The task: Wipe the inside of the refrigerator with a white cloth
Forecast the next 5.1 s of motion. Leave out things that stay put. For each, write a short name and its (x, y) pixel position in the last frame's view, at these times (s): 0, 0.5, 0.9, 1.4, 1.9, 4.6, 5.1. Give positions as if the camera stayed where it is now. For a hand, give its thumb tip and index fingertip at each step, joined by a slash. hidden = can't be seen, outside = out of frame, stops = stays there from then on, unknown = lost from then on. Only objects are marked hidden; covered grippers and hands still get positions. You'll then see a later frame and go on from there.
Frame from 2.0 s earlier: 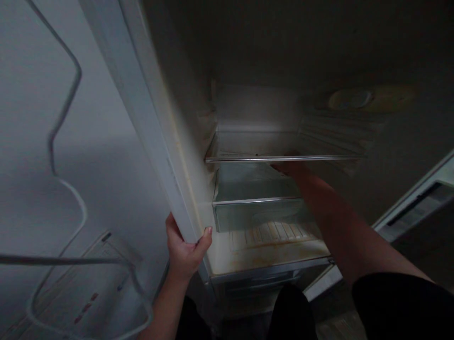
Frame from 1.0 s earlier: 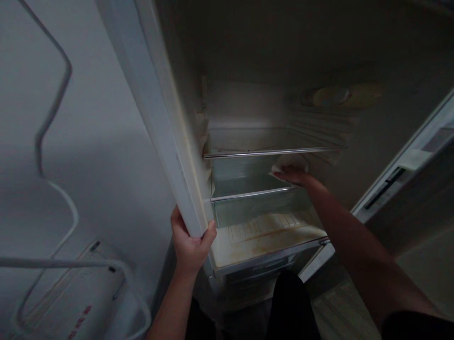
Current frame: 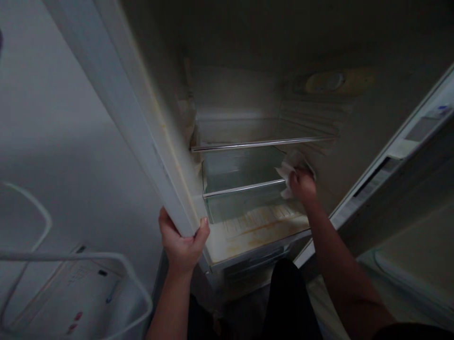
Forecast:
white cloth: (292, 174) (209, 231) (219, 248) (273, 222) (302, 212) (283, 287) (251, 252)
clear plastic crisper drawer: (250, 195) (250, 195) (250, 195) (250, 195) (250, 195) (267, 233) (263, 234)
right hand: (294, 172)/(291, 170) (205, 241)/(201, 212) (213, 250)/(211, 241) (266, 229)/(271, 215) (300, 212)/(298, 211) (288, 249)/(281, 253) unknown

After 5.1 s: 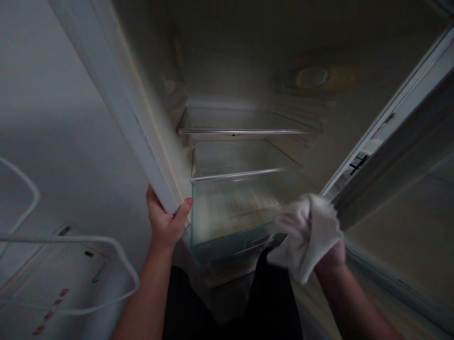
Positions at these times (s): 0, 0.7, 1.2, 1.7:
white cloth: (234, 234) (210, 206) (235, 198) (255, 191)

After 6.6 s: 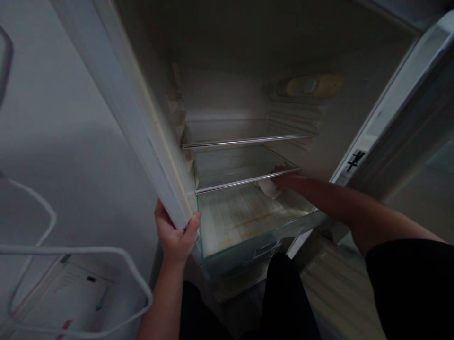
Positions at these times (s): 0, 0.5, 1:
right hand: (281, 179)/(284, 181) (277, 190)/(277, 190) unknown

